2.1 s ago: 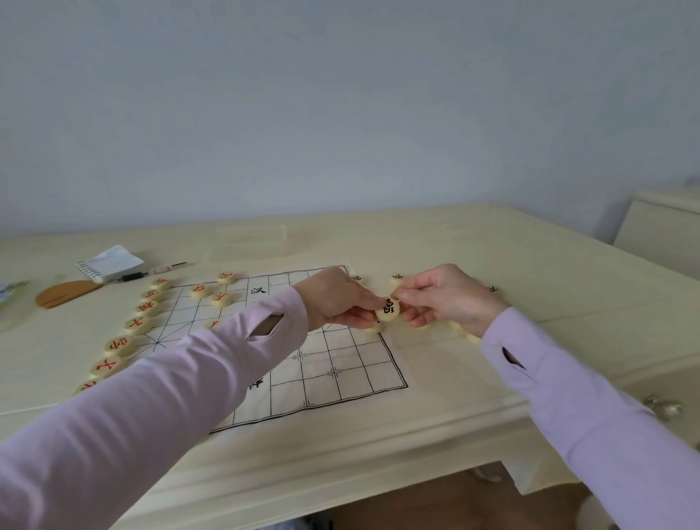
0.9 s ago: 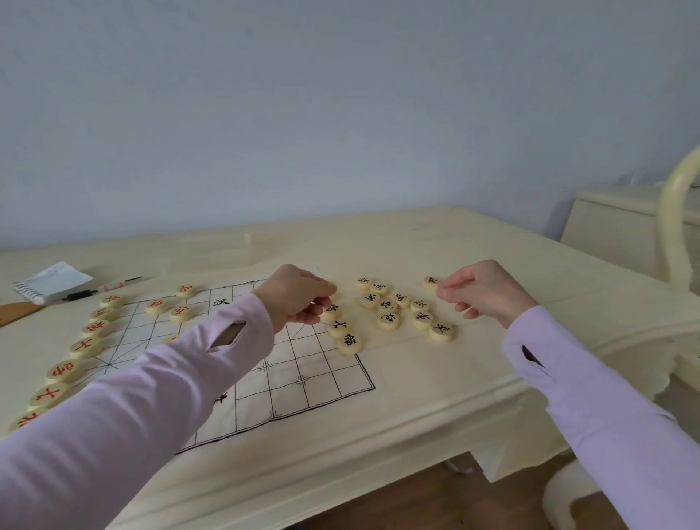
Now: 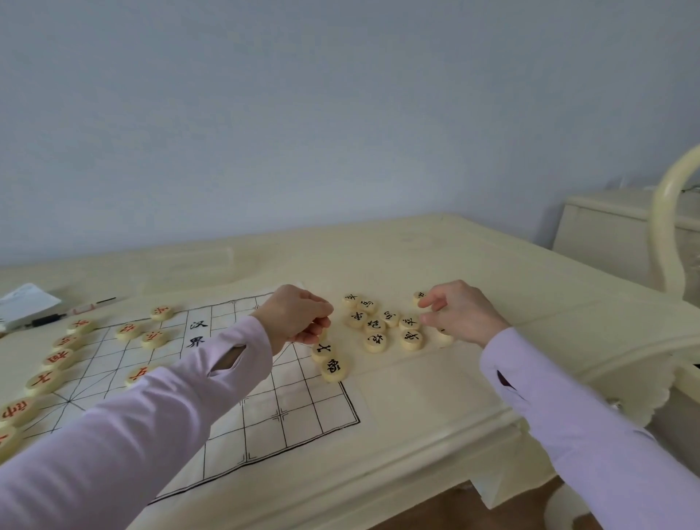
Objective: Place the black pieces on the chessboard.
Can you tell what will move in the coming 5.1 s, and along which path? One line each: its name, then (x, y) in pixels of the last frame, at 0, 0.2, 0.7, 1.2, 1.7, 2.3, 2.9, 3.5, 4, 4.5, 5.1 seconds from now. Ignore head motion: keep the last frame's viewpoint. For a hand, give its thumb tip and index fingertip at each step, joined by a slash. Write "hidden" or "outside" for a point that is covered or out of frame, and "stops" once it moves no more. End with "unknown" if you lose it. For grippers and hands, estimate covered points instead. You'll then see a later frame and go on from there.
round cream piece, black horse character: (369, 306) (369, 306) (365, 298) (361, 290) (301, 267) (301, 292) stops
round cream piece, black horse character: (390, 317) (390, 317) (390, 317) (390, 317) (390, 317) (390, 317) (390, 317) (390, 317) (391, 314) (352, 298) (343, 388)
left hand: (329, 308)/(329, 312) (329, 301)/(329, 305) (309, 298)/(314, 302) (302, 290)/(304, 294) (300, 265)/(298, 272) (299, 291)/(292, 293) (298, 274)/(300, 277) (320, 283)/(323, 286) (318, 291)/(321, 294) (352, 297)/(346, 303) (343, 377)/(332, 393)
right hand: (418, 316)/(418, 303) (402, 302)/(401, 290) (365, 307)/(366, 299) (355, 294)/(358, 285) (311, 269)/(308, 265) (335, 275)/(333, 274) (367, 283)/(366, 281) (390, 318)/(383, 302) (388, 326)/(387, 307) (353, 296)/(351, 288) (353, 347)/(349, 351)

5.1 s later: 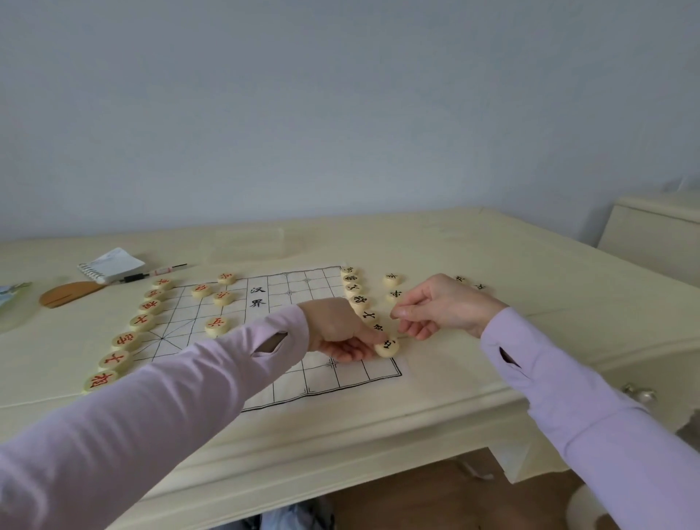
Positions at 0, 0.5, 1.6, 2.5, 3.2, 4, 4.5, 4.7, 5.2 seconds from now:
round cream piece, black chariot character: (395, 296) (395, 296) (395, 296) (395, 296) (409, 293) (343, 244) (341, 257) (342, 260) (341, 264)
round cream piece, black soldier character: hidden hidden (491, 296) (476, 288) stops
left hand: (388, 338)/(378, 349) (384, 330)/(367, 338) (424, 310)/(416, 287) (378, 265)/(392, 262) (359, 257)/(364, 257) (344, 240)/(339, 250) (341, 252)/(333, 257) (341, 255)/(333, 259) (332, 243)/(330, 246)
right hand: (397, 314)/(392, 318) (404, 311)/(400, 316) (491, 310)/(486, 293) (460, 279)/(459, 266) (406, 301)/(413, 291) (356, 243)/(356, 245) (359, 259)/(358, 263) (358, 260)/(353, 264) (367, 248)/(362, 252)

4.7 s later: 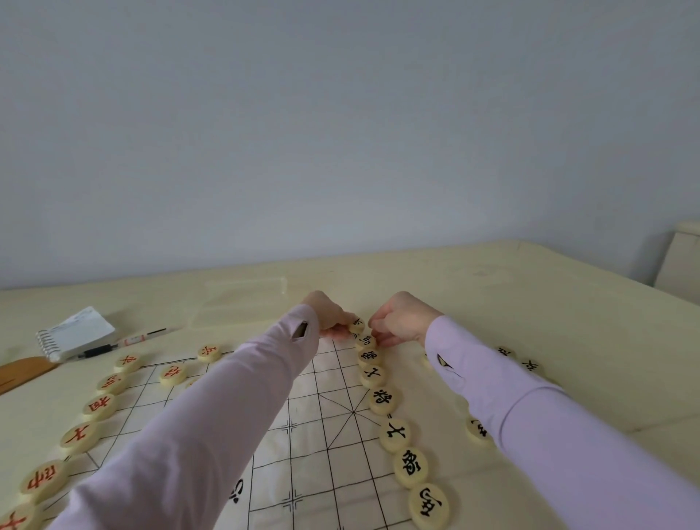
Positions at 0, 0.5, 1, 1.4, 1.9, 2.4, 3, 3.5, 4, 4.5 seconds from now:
round cream piece, black chariot character: (512, 430) (512, 430) (512, 430) (512, 430) (512, 430) (512, 430) (514, 436) (476, 439) outside outside
round cream piece, black soldier character: (508, 403) (508, 403) (508, 403) (508, 403) (508, 403) (532, 407) hidden hidden hidden hidden
left hand: (356, 318)/(346, 325) (344, 303)/(342, 308) (409, 328)/(411, 331) (419, 340)/(423, 345) (407, 347)/(411, 353) (409, 356)/(411, 360) (435, 369)/(439, 376) (478, 431)/(456, 439) outside outside
right hand: (378, 327)/(371, 330) (390, 314)/(383, 317) (490, 350)/(487, 342) (559, 355)/(560, 345) (514, 360)/(496, 350) (521, 401)/(507, 384) (512, 460)/(502, 426) (483, 446)/(477, 435) (473, 488)/(469, 504) (479, 486)/(475, 502)

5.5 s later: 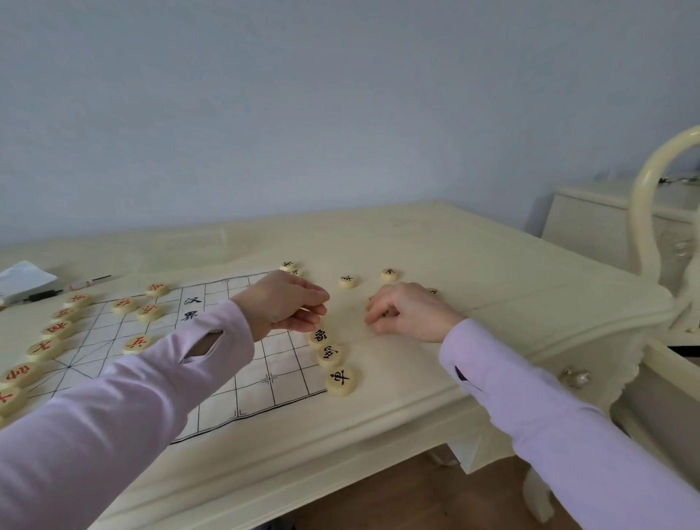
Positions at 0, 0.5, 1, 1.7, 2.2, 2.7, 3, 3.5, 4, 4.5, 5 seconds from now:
round cream piece, black cannon character: (381, 291) (381, 291) (402, 297) (295, 270) (211, 263) (234, 275) (246, 278) stops
round cream piece, black soldier character: (389, 274) (389, 274) (389, 274) (389, 274) (389, 274) (389, 274) (389, 274) (389, 274) (378, 278) (366, 282) (361, 286)
left hand: (327, 297)/(328, 299) (329, 287)/(332, 290) (333, 279)/(335, 282) (302, 260)/(299, 278) (219, 263)/(219, 268) (235, 273)/(232, 276) (242, 277)/(236, 279) (244, 264)/(246, 263) (275, 258)/(281, 259) (295, 264)/(301, 267) (342, 273)/(351, 266)
right hand: (373, 326)/(365, 323) (433, 287)/(425, 281) (398, 325)/(396, 310) (314, 273)/(312, 274) (261, 271)/(259, 273) (259, 282)/(260, 280) (258, 289)/(262, 283) (264, 282)/(258, 285) (340, 259)/(352, 264) (369, 273)/(360, 277) (416, 275)/(422, 279)

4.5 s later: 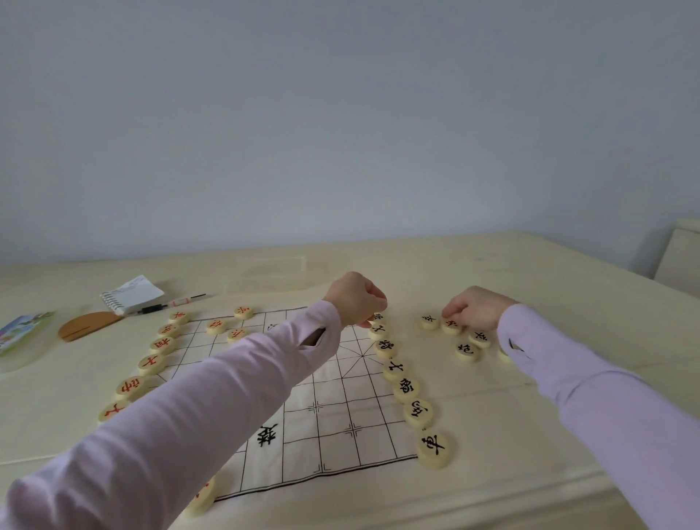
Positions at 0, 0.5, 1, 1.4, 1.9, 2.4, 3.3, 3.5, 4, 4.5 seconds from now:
round cream piece, black cannon character: (467, 351) (467, 351) (467, 351) (467, 351) (465, 350) (463, 351) (354, 341) (331, 349) (341, 394) (355, 423)
round cream piece, black soldier character: (530, 351) (530, 351) (540, 368) (498, 333) hidden hidden hidden hidden hidden hidden
left hand: (379, 302)/(384, 305) (427, 314)/(436, 306) (452, 320)/(454, 319) (428, 315)/(436, 315) (403, 310)/(410, 310) (393, 313)/(400, 314) (351, 331)/(353, 329) (329, 341)/(331, 339) (337, 381)/(340, 380) (353, 410)/(354, 409)
right hand: (455, 316)/(443, 318) (514, 324)/(521, 330) (511, 350)/(538, 344) (494, 326)/(488, 311) (469, 361)/(456, 340) (463, 363)/(454, 342) (357, 335)/(354, 340) (368, 337)/(365, 340) (369, 344)/(370, 346) (371, 350)/(375, 353)

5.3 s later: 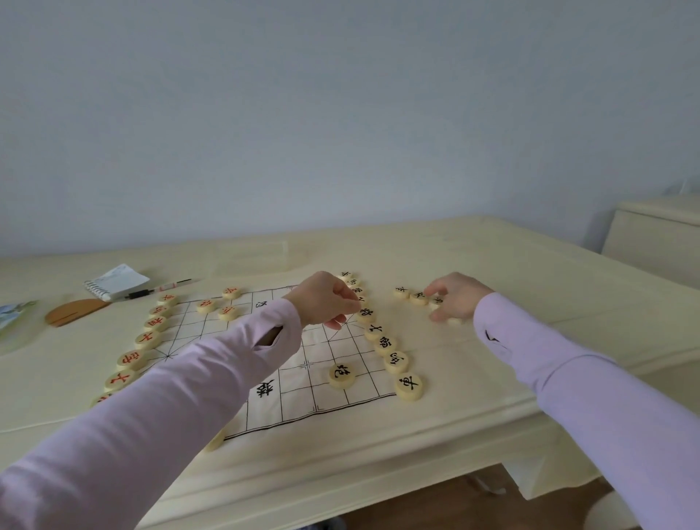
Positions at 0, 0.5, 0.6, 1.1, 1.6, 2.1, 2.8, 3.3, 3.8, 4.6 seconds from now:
round cream piece, black soldier character: (454, 319) (454, 319) (454, 319) (454, 319) (449, 317) (440, 306) (286, 278) (266, 272) (286, 277) (287, 282)
round cream piece, black soldier character: (436, 302) (412, 317) stops
left hand: (356, 304)/(356, 306) (340, 305)/(342, 306) (344, 299)/(346, 301) (376, 284)/(384, 283) (369, 282)/(378, 281) (362, 283)/(367, 282) (285, 270)/(281, 281) (261, 267)/(256, 271) (280, 273)/(282, 276) (287, 259)/(293, 260)
right hand: (433, 315)/(426, 292) (442, 290)/(428, 289) (439, 296)/(431, 293) (467, 303)/(463, 301) (448, 307)/(455, 294) (439, 311)/(443, 306) (285, 274)/(290, 278) (310, 287)/(315, 282) (307, 290)/(306, 281) (315, 276)/(322, 260)

